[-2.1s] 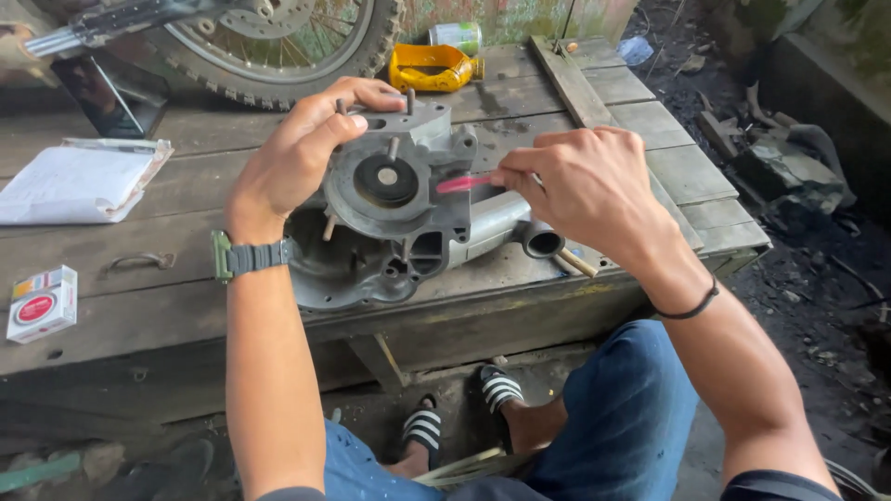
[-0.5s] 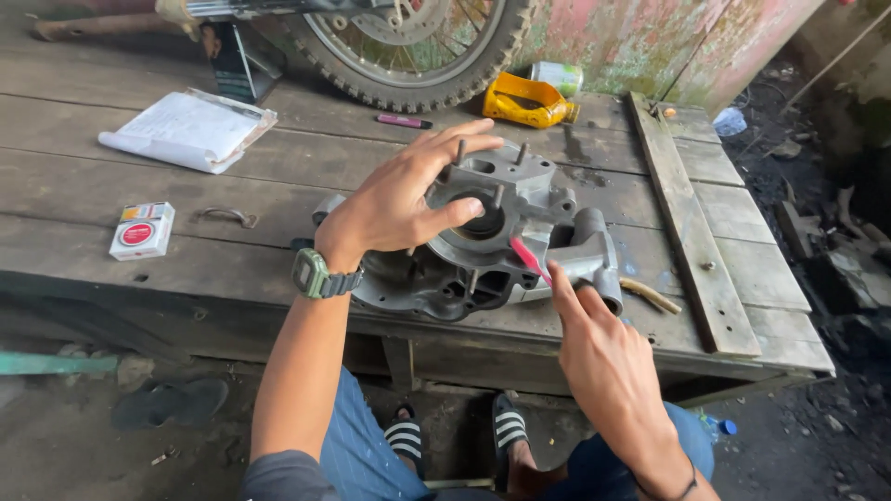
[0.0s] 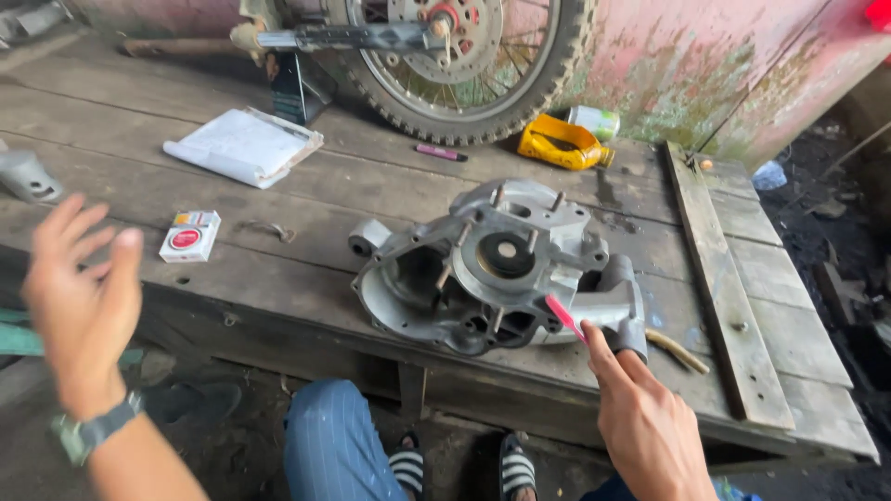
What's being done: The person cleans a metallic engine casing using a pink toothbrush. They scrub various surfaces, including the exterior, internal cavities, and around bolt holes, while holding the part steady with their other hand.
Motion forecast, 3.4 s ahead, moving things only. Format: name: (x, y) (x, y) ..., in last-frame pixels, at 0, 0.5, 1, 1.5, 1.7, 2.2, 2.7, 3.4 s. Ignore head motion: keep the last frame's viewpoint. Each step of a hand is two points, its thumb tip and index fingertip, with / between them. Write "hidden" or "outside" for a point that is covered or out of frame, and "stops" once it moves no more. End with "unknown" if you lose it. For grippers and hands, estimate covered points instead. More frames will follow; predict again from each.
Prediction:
pink toothbrush: (578, 331) (575, 319) (581, 334) (574, 317) (579, 327) (581, 327) (575, 317) (585, 309)
left hand: (129, 234)/(77, 199) (386, 256)/(374, 199) (542, 285)/(551, 221) (545, 252)/(549, 213) (546, 248)/(549, 214) (550, 241)/(552, 211) (549, 239)/(550, 212) (560, 246)/(557, 217)
right hand: (609, 384)/(590, 322) (594, 359)/(583, 325) (596, 369)/(590, 334) (586, 354)/(581, 327) (589, 360)/(589, 336) (598, 361)/(592, 330) (595, 351)/(589, 314) (600, 346)/(590, 322)

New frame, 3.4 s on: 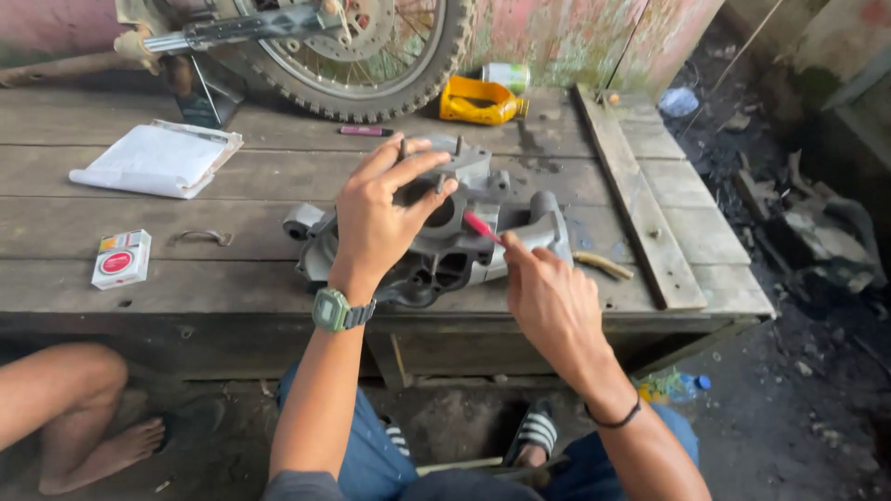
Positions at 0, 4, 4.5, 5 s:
pink toothbrush: (497, 239) (487, 272) (491, 274) (502, 282)
left hand: (457, 187)/(447, 161) (435, 466)/(438, 487) (460, 166)/(458, 132) (450, 161)/(439, 94)
right hand: (514, 267)/(504, 250) (505, 294)/(500, 276) (504, 292)/(503, 278) (516, 302)/(513, 278)

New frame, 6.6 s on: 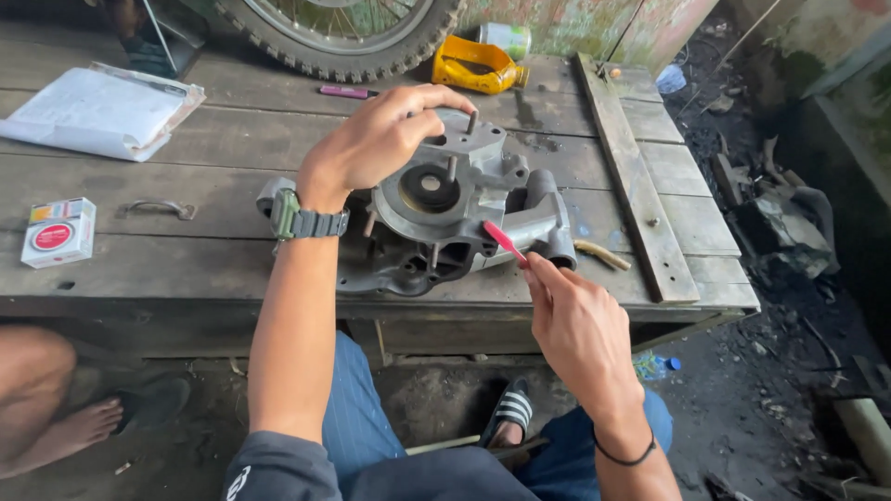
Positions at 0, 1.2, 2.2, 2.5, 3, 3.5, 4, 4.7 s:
pink toothbrush: (518, 255) (517, 249) (515, 251) (510, 251) (517, 256) (504, 242) (499, 248) (502, 233)
left hand: (443, 124)/(477, 121) (447, 126)/(494, 110) (438, 116)/(481, 124) (447, 116)/(484, 116) (483, 185)/(487, 130) (467, 168)/(476, 129) (467, 169)/(474, 133) (460, 173)/(472, 146)
right hand: (527, 278)/(526, 260) (534, 269)/(520, 252) (524, 272)/(519, 260) (520, 270)/(516, 258) (550, 299)/(531, 252) (536, 282)/(514, 241) (533, 286)/(513, 248) (530, 274)/(511, 235)

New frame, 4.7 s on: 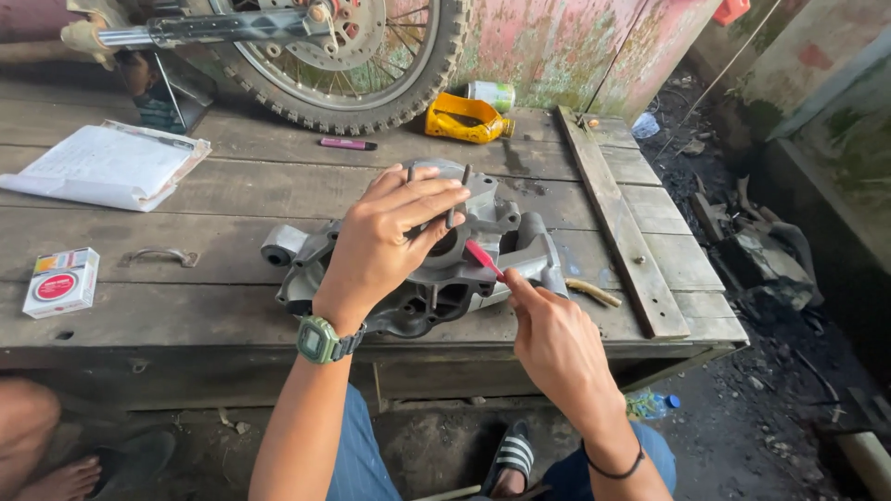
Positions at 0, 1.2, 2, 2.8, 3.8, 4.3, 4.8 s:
pink toothbrush: (498, 273) (499, 276) (508, 289) (512, 300) (503, 289) (512, 290) (500, 270)
right hand: (526, 312)/(506, 275) (525, 312)/(508, 277) (533, 322)/(516, 287) (538, 331)/(522, 293) (535, 322)/(517, 287) (538, 322)/(519, 287) (526, 300)/(511, 273)

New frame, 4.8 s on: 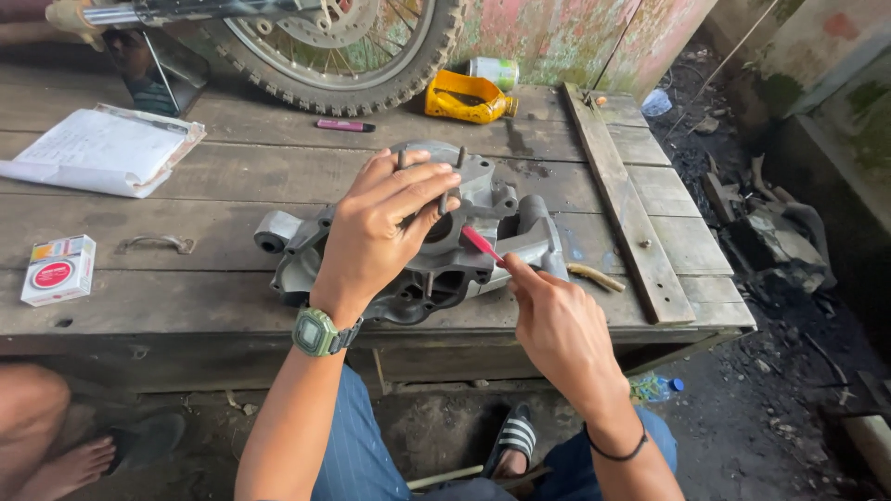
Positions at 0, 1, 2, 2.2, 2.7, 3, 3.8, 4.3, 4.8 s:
pink toothbrush: (497, 257) (509, 277) (503, 281) (498, 261) (500, 279) (499, 269) (510, 280) (502, 269) (498, 266)
right hand: (523, 289)/(509, 260) (532, 305)/(516, 275) (531, 310)/(512, 280) (522, 292)/(505, 259) (529, 308)/(513, 276) (528, 301)/(507, 269) (535, 306)/(518, 279) (528, 297)/(512, 264) (527, 298)/(508, 267)

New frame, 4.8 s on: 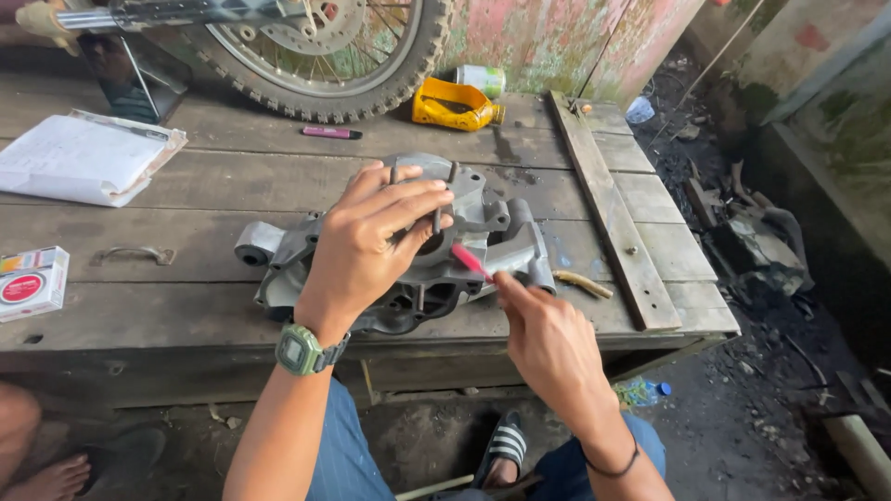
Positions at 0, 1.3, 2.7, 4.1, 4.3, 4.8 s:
pink toothbrush: (487, 276) (505, 289) (525, 251) (493, 257) (500, 251) (502, 254)
right hand: (516, 308)/(497, 277) (530, 320)/(513, 282) (518, 253)/(541, 262) (498, 251)/(513, 242) (505, 248)/(520, 239) (499, 250)/(517, 246)

